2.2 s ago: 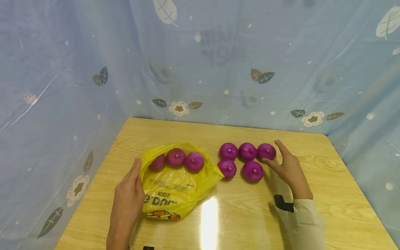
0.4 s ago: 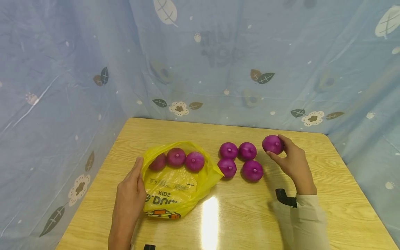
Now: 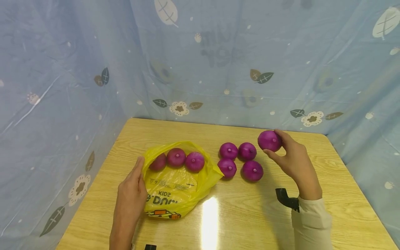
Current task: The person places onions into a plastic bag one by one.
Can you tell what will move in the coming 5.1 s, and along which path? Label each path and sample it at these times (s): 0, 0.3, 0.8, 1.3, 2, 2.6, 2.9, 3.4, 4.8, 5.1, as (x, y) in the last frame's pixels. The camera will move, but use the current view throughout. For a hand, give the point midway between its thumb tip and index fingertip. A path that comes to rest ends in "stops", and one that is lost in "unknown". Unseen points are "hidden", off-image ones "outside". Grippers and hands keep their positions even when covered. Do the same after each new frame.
purple onion: (269, 141) (264, 140) (239, 144) (210, 146) (174, 160) (158, 171) (152, 175) (151, 179) (147, 178) (148, 175)
right hand: (272, 141) (265, 140) (240, 145) (211, 148) (173, 163) (157, 174) (151, 178) (148, 182) (146, 179) (151, 176)

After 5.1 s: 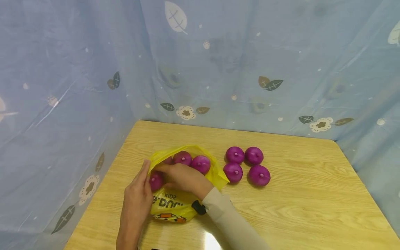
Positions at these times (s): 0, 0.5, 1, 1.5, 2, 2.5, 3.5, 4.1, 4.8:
purple onion: (259, 176) (259, 176) (259, 176) (259, 176) (259, 176) (259, 176) (259, 176) (259, 175) (264, 159)
right hand: (158, 180) (172, 173) (206, 155) (236, 164) (260, 172) (281, 170) (261, 175) (262, 176) (265, 160)

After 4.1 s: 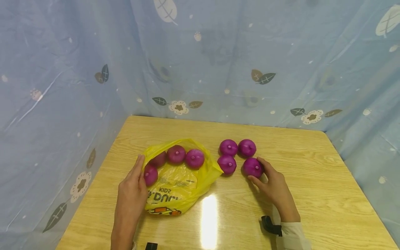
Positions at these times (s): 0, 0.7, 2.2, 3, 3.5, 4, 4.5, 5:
purple onion: (252, 167) (257, 151) (198, 160) (175, 171) (169, 172) stops
right hand: (255, 168) (258, 152) (199, 163) (173, 172) (167, 173) stops

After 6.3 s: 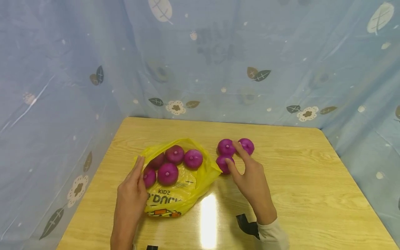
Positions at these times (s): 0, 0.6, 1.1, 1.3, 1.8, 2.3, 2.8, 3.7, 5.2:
purple onion: (246, 147) (246, 147) (246, 147) (246, 147) (246, 147) (246, 147) (244, 146) (249, 143) (210, 152)
right hand: (231, 153) (258, 155) (269, 143) (265, 142) (252, 144) (247, 146) (246, 146) (250, 142) (208, 153)

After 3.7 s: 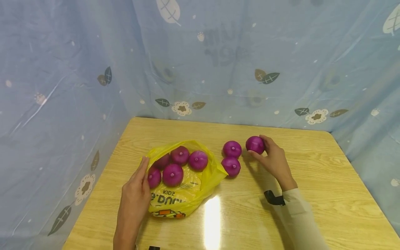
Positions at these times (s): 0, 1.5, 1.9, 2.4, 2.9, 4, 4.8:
purple onion: (255, 145) (215, 155) (204, 161) (195, 168) (192, 173) (191, 177) (193, 177)
right hand: (256, 144) (214, 156) (202, 162) (191, 170) (189, 174) (189, 178) (191, 168)

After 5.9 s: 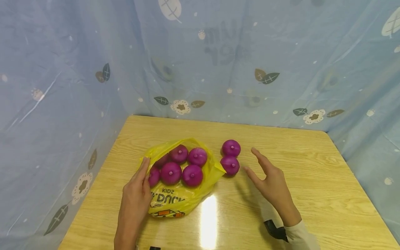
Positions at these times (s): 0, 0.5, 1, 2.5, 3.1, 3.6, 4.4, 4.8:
purple onion: (230, 165) (230, 165) (230, 165) (233, 166) (236, 158) (229, 154) (209, 161) (191, 171)
right hand: (250, 160) (243, 164) (234, 167) (234, 168) (235, 159) (228, 156) (207, 164) (189, 171)

